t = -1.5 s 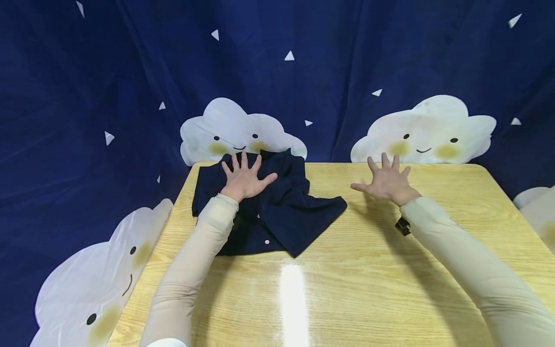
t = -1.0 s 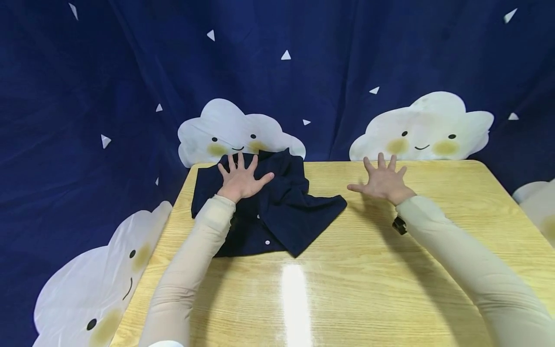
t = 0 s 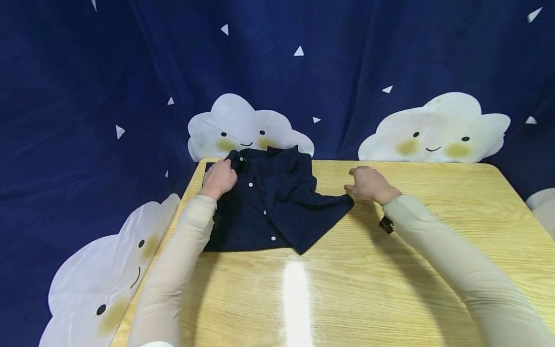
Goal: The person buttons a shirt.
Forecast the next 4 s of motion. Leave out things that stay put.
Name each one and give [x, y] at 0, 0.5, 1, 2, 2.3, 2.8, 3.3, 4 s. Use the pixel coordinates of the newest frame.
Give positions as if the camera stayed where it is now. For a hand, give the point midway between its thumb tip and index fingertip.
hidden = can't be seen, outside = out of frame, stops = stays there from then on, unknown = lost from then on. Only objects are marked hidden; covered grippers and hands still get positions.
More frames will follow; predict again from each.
navy button-up shirt: [269, 200] [269, 200] [269, 200] [266, 201] [267, 201] [272, 205] [280, 206] [295, 207]
left hand: [234, 166] [230, 180] [235, 186] [238, 190] [238, 191] unknown
right hand: [350, 181] [323, 182] [301, 178] [285, 190] [287, 192] [295, 194] [302, 195] [318, 197]

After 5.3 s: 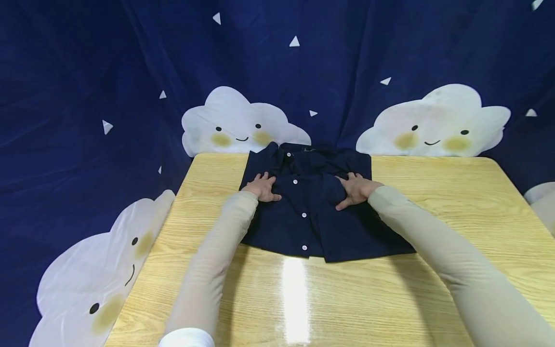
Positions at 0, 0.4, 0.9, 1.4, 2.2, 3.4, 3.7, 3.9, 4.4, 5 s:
navy button-up shirt: [312, 202] [319, 202] [326, 202] [327, 204] [326, 207] [325, 210] [324, 214] [324, 216] [323, 221] [323, 225]
right hand: [337, 192] [344, 192] [352, 192] [353, 194] [353, 193] [354, 196] [355, 200] [356, 204] stops

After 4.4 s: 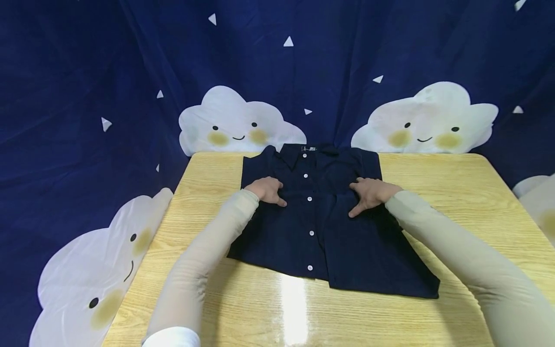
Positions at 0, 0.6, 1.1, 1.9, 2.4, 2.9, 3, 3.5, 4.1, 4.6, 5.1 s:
navy button-up shirt: [319, 217] [319, 221] [319, 224] [318, 226] [318, 228] [317, 229] [317, 229] [317, 229] [317, 229] [317, 234] [317, 234]
left hand: [286, 197] [283, 202] [286, 198] [286, 198] [287, 198] [286, 201] [286, 200] [283, 174] [283, 159] [282, 158] [285, 164]
right hand: [351, 201] [352, 203] [351, 199] [350, 198] [347, 194] [343, 197] [343, 195] [346, 175] [345, 152] [341, 159] [339, 161]

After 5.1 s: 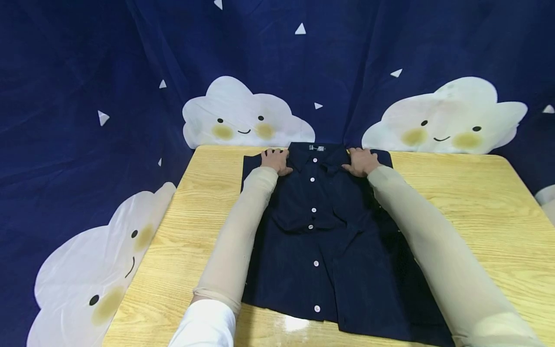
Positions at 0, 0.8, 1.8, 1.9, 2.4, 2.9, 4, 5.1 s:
navy button-up shirt: [323, 235] [323, 239] [324, 235] [324, 234] [324, 234] [325, 233] [327, 229] [330, 223]
left hand: [292, 161] [290, 153] [293, 142] [292, 142] [294, 147] [296, 148] [305, 140] [302, 137]
right hand: [349, 159] [351, 152] [352, 145] [354, 144] [355, 148] [356, 148] [358, 145] [358, 135]

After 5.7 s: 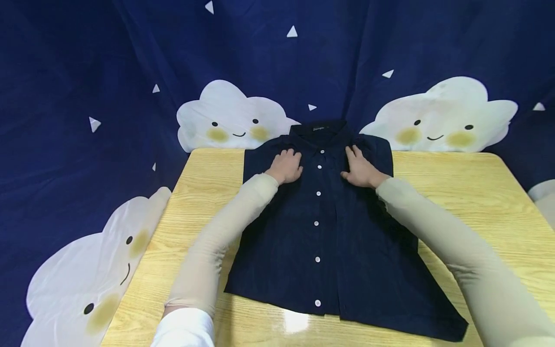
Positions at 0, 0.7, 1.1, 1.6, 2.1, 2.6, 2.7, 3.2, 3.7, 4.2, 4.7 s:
left hand: [303, 162] [298, 206] [297, 204] unknown
right hand: [346, 160] [346, 201] [347, 206] [350, 211] [352, 211] [360, 226] [362, 231] [363, 234] [362, 214] [352, 192] [341, 182]

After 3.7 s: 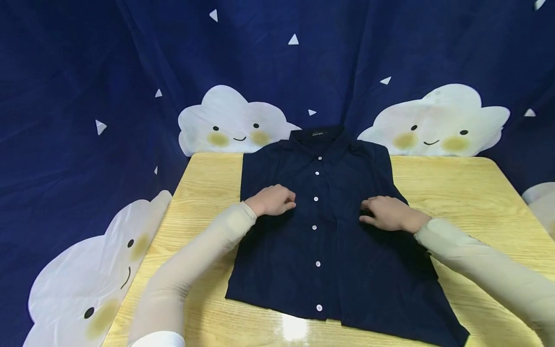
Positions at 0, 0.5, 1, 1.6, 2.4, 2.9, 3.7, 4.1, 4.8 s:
left hand: [294, 208] [308, 185] [313, 174] [319, 157] [319, 155] [321, 161] [319, 152] stops
right hand: [362, 217] [351, 195] [341, 185] [333, 175] [330, 162] [331, 159] [330, 162] [334, 157] [333, 152]

